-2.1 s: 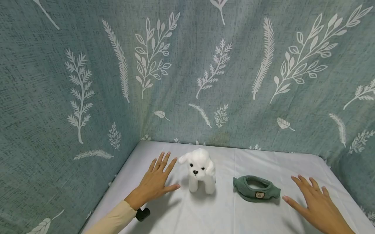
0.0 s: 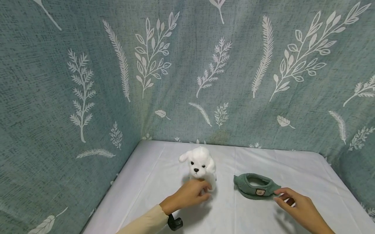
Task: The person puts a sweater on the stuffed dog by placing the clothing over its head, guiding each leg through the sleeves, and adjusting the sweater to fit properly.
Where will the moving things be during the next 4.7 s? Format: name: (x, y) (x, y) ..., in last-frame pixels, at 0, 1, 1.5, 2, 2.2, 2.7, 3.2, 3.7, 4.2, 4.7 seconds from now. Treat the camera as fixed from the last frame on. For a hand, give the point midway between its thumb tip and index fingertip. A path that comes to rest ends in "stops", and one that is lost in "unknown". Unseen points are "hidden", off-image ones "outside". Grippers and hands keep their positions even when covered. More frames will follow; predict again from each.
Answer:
left hand: (206, 192) (227, 188) (237, 187) (244, 186) (247, 186) stops
right hand: (267, 194) (264, 191) (263, 187) (262, 186) (261, 187) (259, 185) (258, 186) stops

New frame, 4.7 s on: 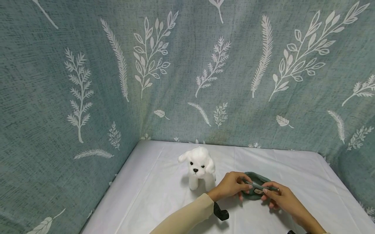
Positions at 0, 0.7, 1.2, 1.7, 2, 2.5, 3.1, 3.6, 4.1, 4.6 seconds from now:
green dog sweater: (257, 186) (256, 183) (257, 182) (256, 179) (254, 176) (253, 170) (251, 168) (248, 163) (243, 160) (237, 156)
left hand: (247, 185) (247, 180) (246, 178) (246, 176) (244, 173) (243, 168) (241, 165) (239, 161) (234, 157) (228, 154)
right hand: (256, 187) (257, 183) (257, 181) (257, 177) (256, 175) (255, 170) (254, 167) (251, 163) (246, 159) (240, 156)

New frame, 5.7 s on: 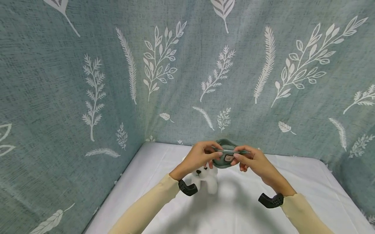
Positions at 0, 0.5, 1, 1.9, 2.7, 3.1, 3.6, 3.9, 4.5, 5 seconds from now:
green dog sweater: (226, 155) (222, 151) (214, 149) (201, 157) (200, 160) (202, 164) (201, 166) (201, 168) (204, 171) (207, 174)
left hand: (218, 152) (214, 148) (206, 146) (193, 151) (190, 150) (193, 154) (192, 157) (192, 158) (194, 159) (192, 162)
right hand: (229, 154) (225, 150) (217, 148) (202, 154) (201, 152) (202, 159) (202, 159) (202, 159) (205, 159) (209, 160)

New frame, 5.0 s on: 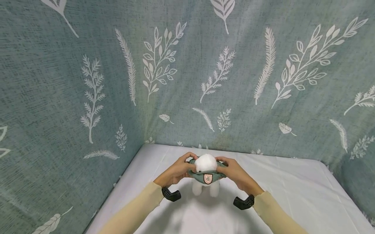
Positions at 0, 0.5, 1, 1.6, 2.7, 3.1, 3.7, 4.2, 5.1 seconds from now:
right hand: (209, 162) (211, 162) (212, 165) (212, 163) (211, 165) (211, 166) (211, 165) (214, 170) (210, 167)

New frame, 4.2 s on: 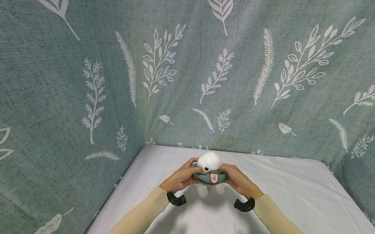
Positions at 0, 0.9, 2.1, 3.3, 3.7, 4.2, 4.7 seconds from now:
green dog sweater: (210, 177) (210, 180) (209, 183) (209, 185) (208, 183) (209, 185) (210, 180)

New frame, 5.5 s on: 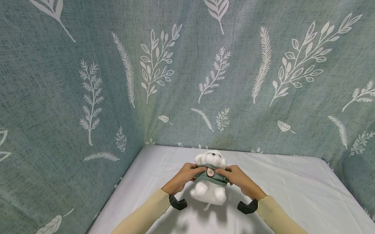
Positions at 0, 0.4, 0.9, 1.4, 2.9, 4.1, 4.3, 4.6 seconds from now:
green dog sweater: (210, 175) (211, 174) (211, 174) (211, 175) (219, 176) stops
white stuffed dog: (210, 178) (210, 183) (210, 185) (210, 188) (210, 193) (210, 197) stops
left hand: (199, 170) (200, 172) (201, 174) (202, 176) (213, 180) (215, 185) (214, 184) (214, 182)
right hand: (213, 172) (214, 174) (214, 175) (212, 177) (218, 181) (224, 179) (222, 180) (219, 181)

